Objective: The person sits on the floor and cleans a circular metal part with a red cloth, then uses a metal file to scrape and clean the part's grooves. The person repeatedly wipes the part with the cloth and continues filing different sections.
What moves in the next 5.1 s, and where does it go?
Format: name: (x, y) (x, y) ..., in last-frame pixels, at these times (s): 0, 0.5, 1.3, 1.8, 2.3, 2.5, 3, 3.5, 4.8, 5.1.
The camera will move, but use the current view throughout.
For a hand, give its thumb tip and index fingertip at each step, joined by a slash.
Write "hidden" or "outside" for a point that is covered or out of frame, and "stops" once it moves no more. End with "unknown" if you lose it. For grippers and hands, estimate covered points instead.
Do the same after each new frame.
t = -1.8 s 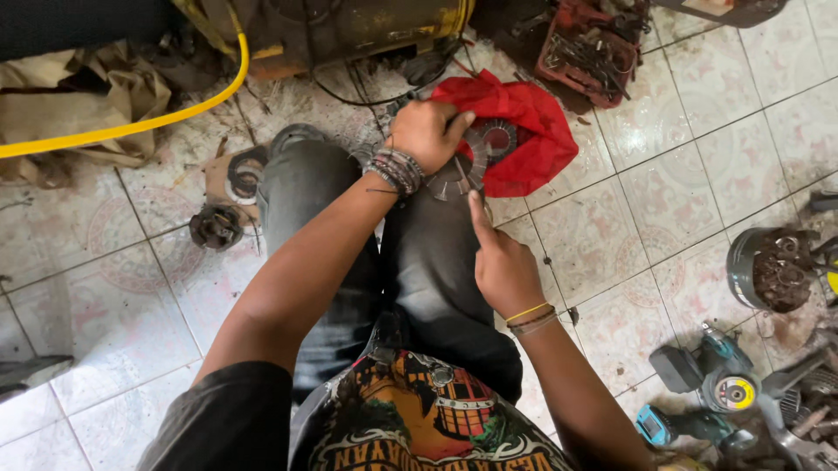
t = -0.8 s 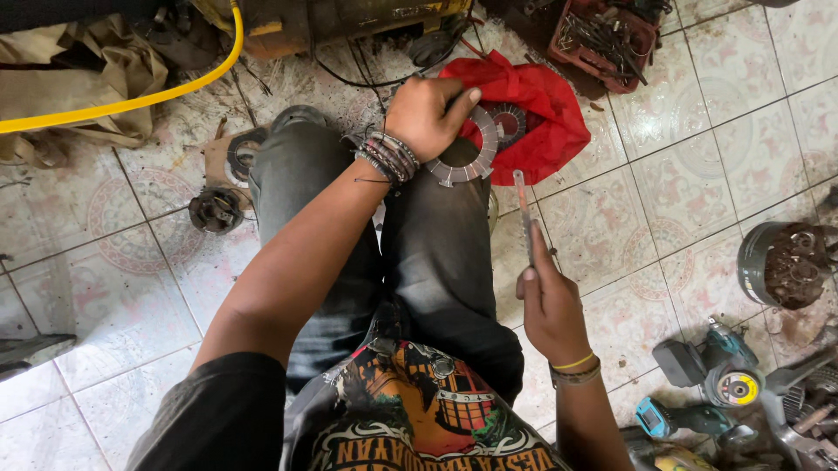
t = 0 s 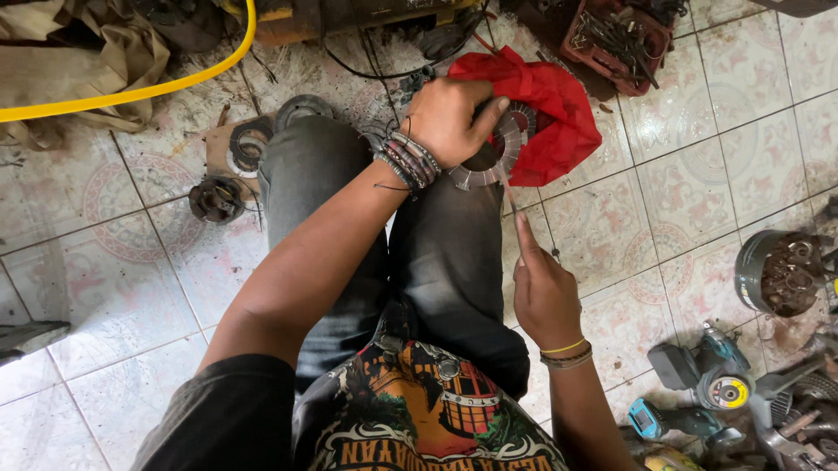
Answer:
grooved ring-shaped clutch plate: (481, 148) (432, 122) (337, 71) (325, 88) (351, 88) (361, 91) (390, 95) (394, 95) (452, 144) (465, 152)
thin metal hacksaw blade: (519, 220) (568, 204) (478, 162) (457, 151) (476, 129) (470, 133) (469, 136) (479, 135) (496, 199) (497, 203)
left hand: (506, 103)/(478, 119) (518, 136)/(502, 135) (285, 19)/(287, 70) (275, 32)/(284, 80) (306, 38)/(308, 81) (318, 40)/(328, 76) (363, 45)/(359, 86) (369, 48)/(360, 87) (463, 89)/(439, 115) (482, 102)/(458, 125)
right hand: (523, 263)/(521, 217) (558, 251)/(577, 208) (488, 170)/(484, 157) (462, 159)/(473, 176) (483, 151)/(474, 165) (486, 147)/(465, 163) (487, 147)/(477, 162) (482, 144)/(481, 155) (506, 235)/(505, 188) (510, 245)/(501, 201)

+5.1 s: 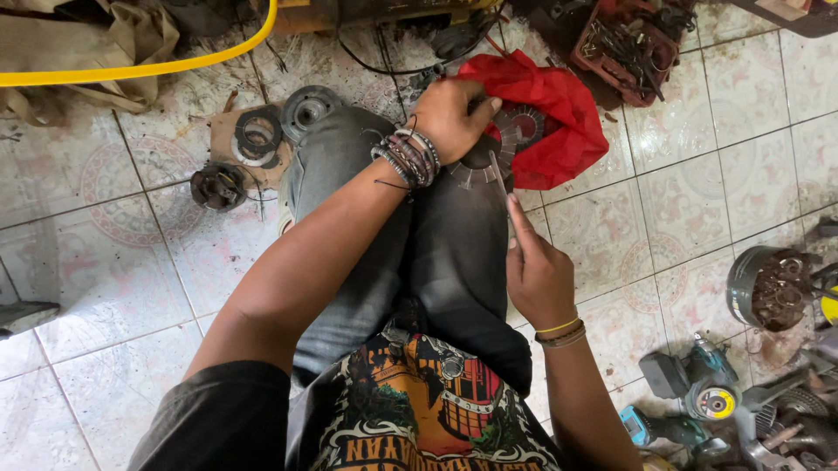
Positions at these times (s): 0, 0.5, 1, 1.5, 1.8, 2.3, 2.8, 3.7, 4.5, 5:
thin metal hacksaw blade: (508, 201) (513, 219) (509, 210) (507, 210) (505, 206) (502, 203) (500, 204) (525, 228) (524, 202) (510, 194)
right hand: (518, 244)/(512, 200) (526, 268)/(518, 221) (530, 269)/(515, 215) (526, 267)/(512, 216) (526, 262)/(510, 208) (524, 261)/(506, 206) (517, 260)/(503, 206) (530, 270)/(529, 220) (525, 230)/(519, 208) (520, 213)/(500, 211)

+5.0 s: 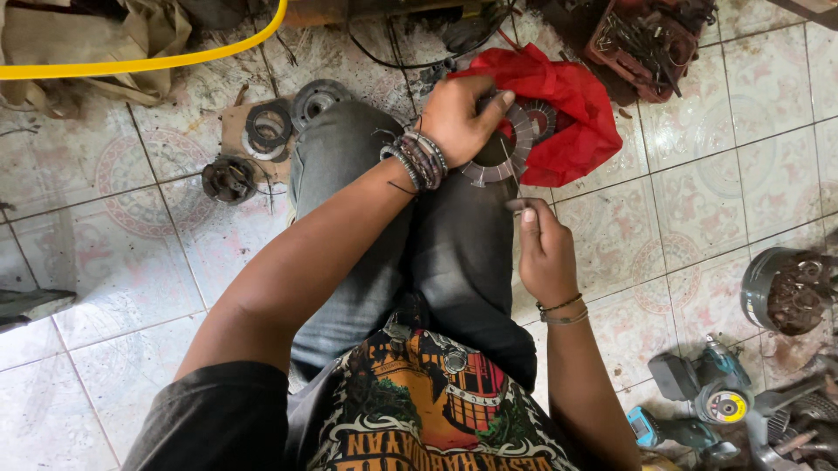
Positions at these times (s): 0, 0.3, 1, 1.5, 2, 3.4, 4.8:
right hand: (529, 211)/(508, 208) (531, 195)/(514, 221) (534, 203)/(527, 225) (523, 185)/(523, 213) (532, 210)/(528, 234) (526, 204)/(520, 224) (520, 198)/(518, 221)

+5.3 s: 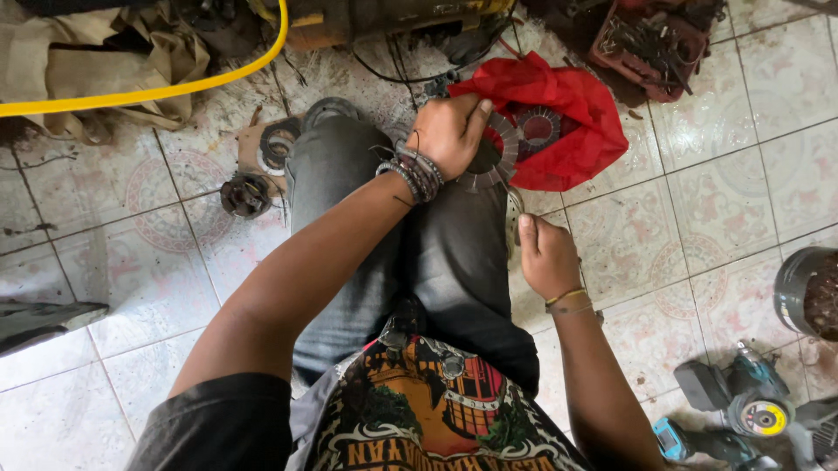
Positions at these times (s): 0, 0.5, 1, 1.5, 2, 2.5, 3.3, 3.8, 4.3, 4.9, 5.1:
thin metal hacksaw blade: (520, 209) (510, 184) (549, 232) (532, 223) (533, 221) (534, 220) (537, 228) (529, 222) stops
right hand: (526, 216)/(522, 239) (513, 190)/(513, 217) (555, 239)/(541, 269) (541, 231)/(528, 259) (541, 229)/(531, 256) (541, 226)/(531, 256) (543, 236)/(529, 261) (534, 230)/(523, 258) stops

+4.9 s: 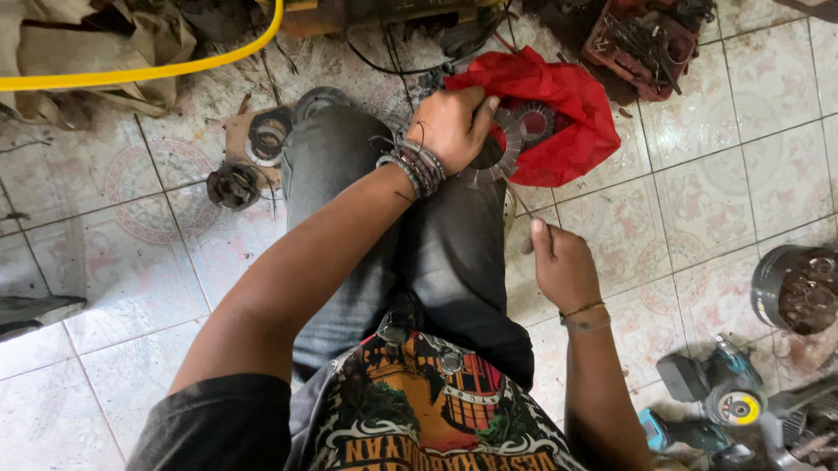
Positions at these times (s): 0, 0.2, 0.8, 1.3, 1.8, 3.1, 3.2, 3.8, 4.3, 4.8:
thin metal hacksaw blade: (530, 215) (527, 219) (530, 222) (533, 225) (530, 223) (508, 192) (502, 180) (510, 200) (513, 191) (505, 189)
right hand: (537, 224)/(525, 255) (534, 228)/(525, 257) (536, 232)/(527, 260) (539, 233)/(521, 258) (537, 231)/(521, 256) (512, 202)/(514, 230) (508, 187)/(512, 213) (518, 209)/(514, 236) (520, 198)/(527, 230) (511, 199)/(517, 230)

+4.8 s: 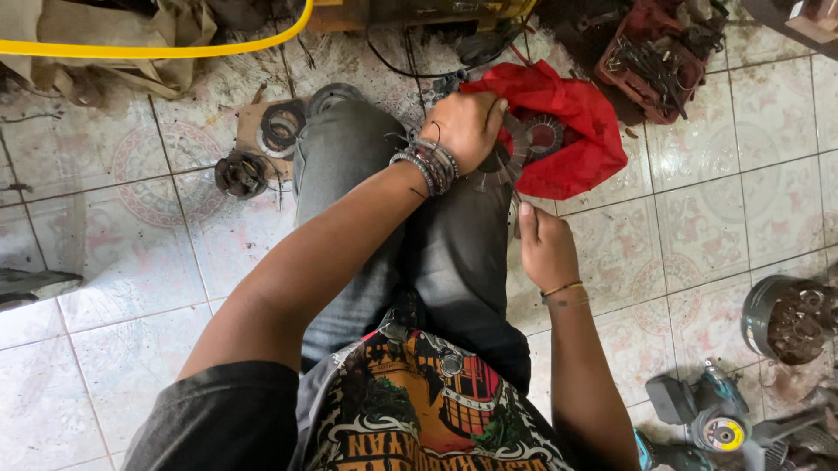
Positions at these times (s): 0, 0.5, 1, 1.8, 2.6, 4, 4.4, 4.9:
grooved ring-shaped clutch plate: (488, 149) (492, 151) (492, 150) (491, 150) (494, 153) (500, 142) (502, 128) (500, 102)
thin metal hacksaw blade: (519, 196) (510, 178) (518, 193) (521, 208) (517, 200) (560, 218) (560, 146) (589, 140)
left hand: (505, 103)/(488, 124) (513, 105)/(495, 126) (510, 103)/(492, 125) (511, 102)/(492, 127) (513, 105)/(493, 129) (505, 92)/(491, 119) (498, 90)/(500, 100) (479, 67)/(483, 76)
right hand: (525, 207)/(528, 237) (515, 186)/(519, 218) (524, 202)/(528, 231) (525, 217)/(525, 242) (522, 207)/(519, 231) (558, 234)/(534, 254) (519, 148)/(533, 153) (560, 127)/(565, 123)

